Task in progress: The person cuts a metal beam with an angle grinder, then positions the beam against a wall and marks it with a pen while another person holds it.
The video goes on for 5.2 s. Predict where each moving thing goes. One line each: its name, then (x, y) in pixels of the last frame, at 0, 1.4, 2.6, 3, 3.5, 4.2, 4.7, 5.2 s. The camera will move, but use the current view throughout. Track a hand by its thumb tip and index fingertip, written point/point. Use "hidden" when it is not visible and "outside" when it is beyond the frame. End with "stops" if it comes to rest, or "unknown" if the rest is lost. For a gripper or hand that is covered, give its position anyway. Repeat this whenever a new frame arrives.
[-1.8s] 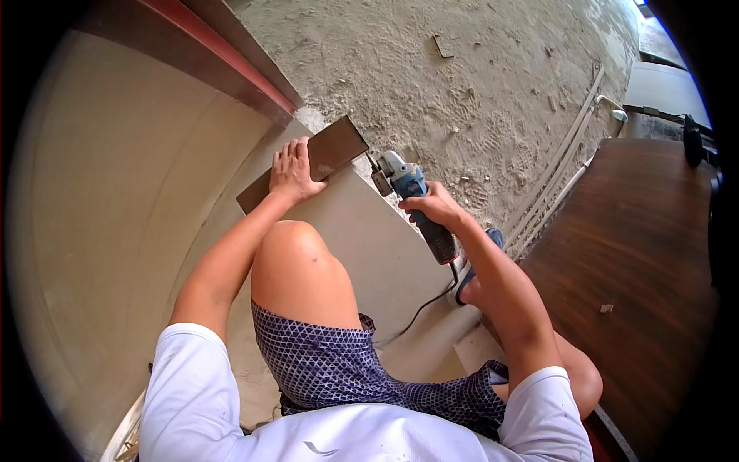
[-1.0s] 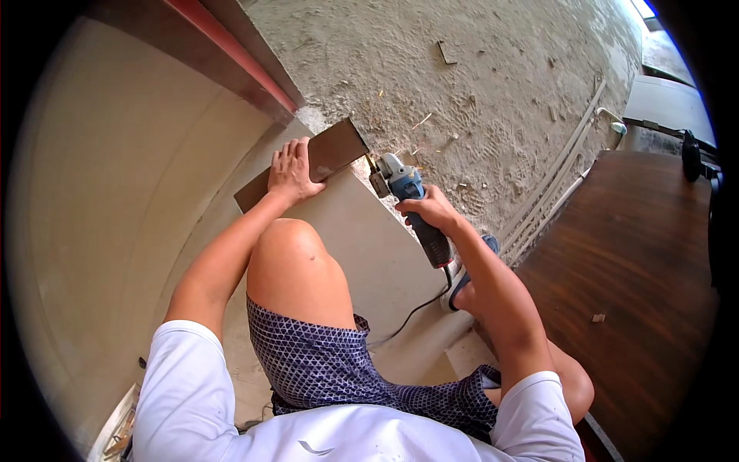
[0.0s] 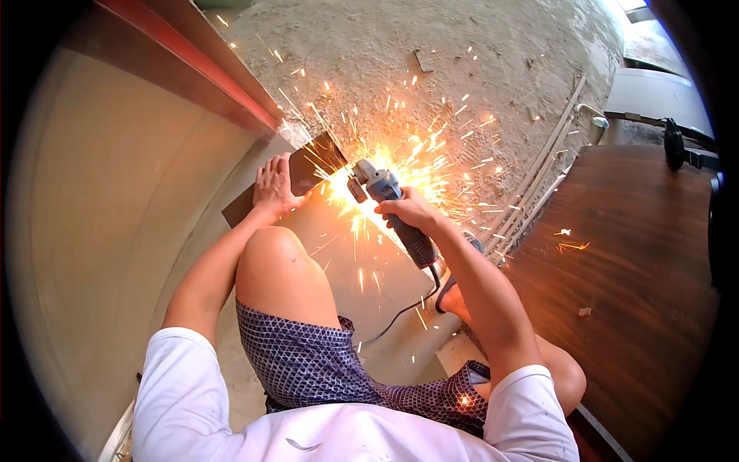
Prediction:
brown rectangular metal beam: (288, 177) (287, 183) (291, 184) (290, 183) (288, 184) (284, 189) (280, 196) (271, 194)

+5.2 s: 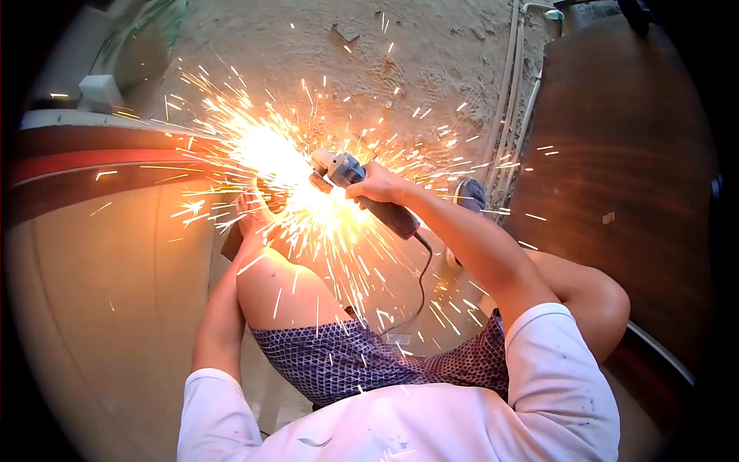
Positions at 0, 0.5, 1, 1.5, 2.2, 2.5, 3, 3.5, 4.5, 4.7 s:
blue and black corded angle grinder: (363, 189) (362, 188) (363, 189) (364, 189) (362, 190) (355, 189) (360, 192) (359, 192) (369, 169) (370, 174)
brown rectangular metal beam: (254, 214) (256, 211) (259, 209) (259, 209) (258, 209) (253, 209) (258, 209) (257, 212) (264, 201) (264, 201)
left hand: (290, 208)/(253, 182) (287, 203)/(255, 178) (288, 206)/(255, 179) (288, 205)/(252, 179) (283, 206)/(249, 182) (274, 204)/(243, 183) (285, 208)/(248, 181) stops
right hand: (346, 196)/(353, 194) (348, 196)/(356, 196) (346, 195)/(353, 194) (349, 196)/(356, 195) (346, 196)/(354, 197) (340, 196)/(348, 196) (347, 196)/(355, 197) (343, 198)/(351, 198) (370, 188)/(382, 170) (367, 185)/(375, 167)

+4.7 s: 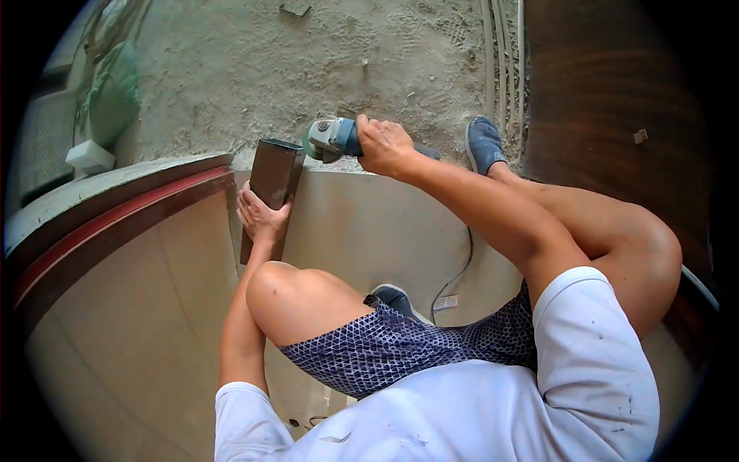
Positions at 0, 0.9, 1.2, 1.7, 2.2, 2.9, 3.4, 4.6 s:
right hand: (365, 151)/(368, 131) (366, 149)/(362, 134) (364, 151)/(360, 137) (363, 143)/(359, 131) (364, 138)/(359, 126) (362, 135)/(357, 122) (360, 134)/(355, 123) (339, 151)/(352, 149)

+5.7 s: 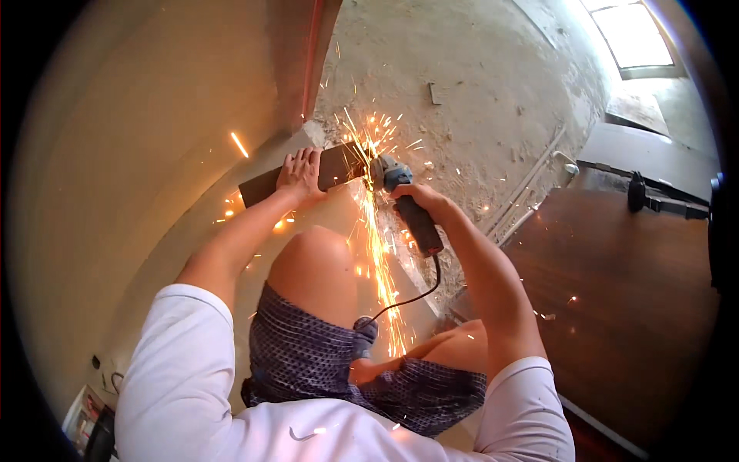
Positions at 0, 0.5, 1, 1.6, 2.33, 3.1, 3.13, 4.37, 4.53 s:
blue and black corded angle grinder: (408, 201) (408, 199) (416, 202) (422, 205) (428, 206) (420, 208) (420, 208) (414, 197) (415, 193)
brown rectangular metal beam: (305, 173) (303, 176) (311, 186) (314, 189) (316, 192) (309, 194) stops
left hand: (327, 192)/(318, 150) (333, 195)/(314, 153) (335, 201)/(322, 160) (329, 204)/(314, 162) (323, 186)/(319, 163) (332, 204)/(311, 166) stops
right hand: (392, 196)/(394, 202) (393, 190)/(395, 198) (402, 196)/(404, 202) (409, 202)/(411, 208) (409, 199)/(410, 202) (402, 198)/(404, 205) (401, 199)/(403, 206) (392, 187)/(395, 195) (393, 182)/(396, 190)

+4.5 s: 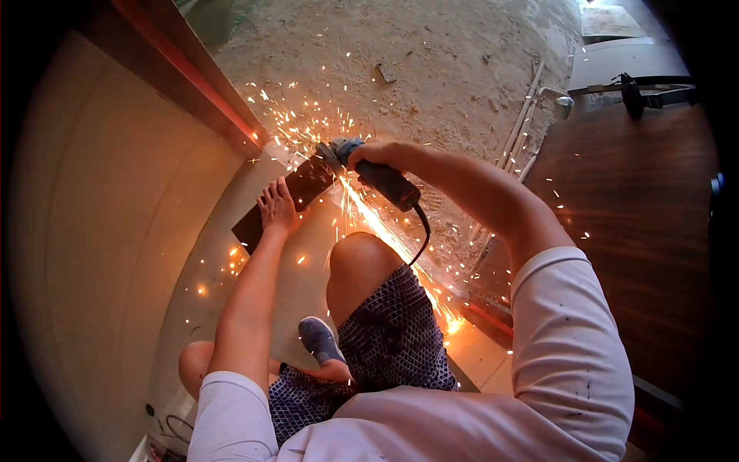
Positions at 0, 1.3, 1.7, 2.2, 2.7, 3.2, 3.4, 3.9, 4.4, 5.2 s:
blue and black corded angle grinder: (373, 171) (374, 163) (375, 164) (375, 163) (377, 161) (404, 181) (400, 193) (394, 209) (387, 217) (380, 210)
right hand: (347, 168)/(355, 174) (348, 161)/(356, 170) (347, 161)/(356, 170) (349, 162)/(358, 170) (349, 157)/(360, 166) (390, 171)/(393, 180) (389, 189)/(391, 196) (384, 213)/(389, 212) (377, 222)/(382, 217) (369, 216)/(374, 213)

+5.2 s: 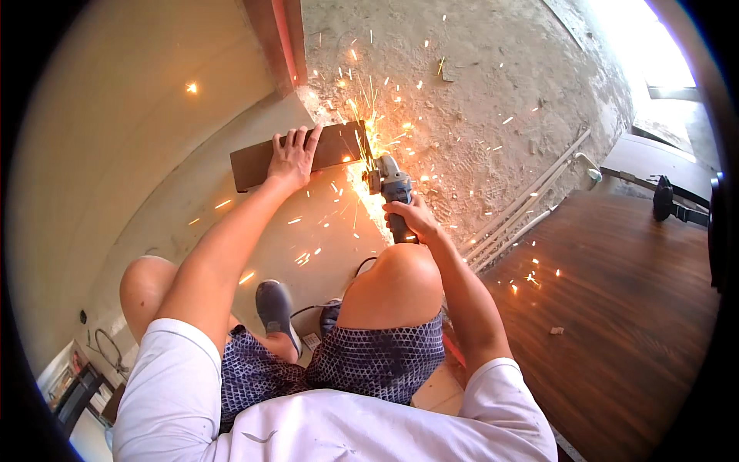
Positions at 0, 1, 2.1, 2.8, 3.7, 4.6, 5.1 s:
blue and black corded angle grinder: (398, 204) (400, 207) (392, 204) (393, 198) (400, 196) (414, 196) (411, 195)
right hand: (384, 206)/(390, 205) (385, 207)/(390, 207) (377, 203)/(381, 204) (378, 194)/(380, 199) (385, 193)/(387, 197) (398, 186)/(400, 193) (393, 186)/(397, 193)

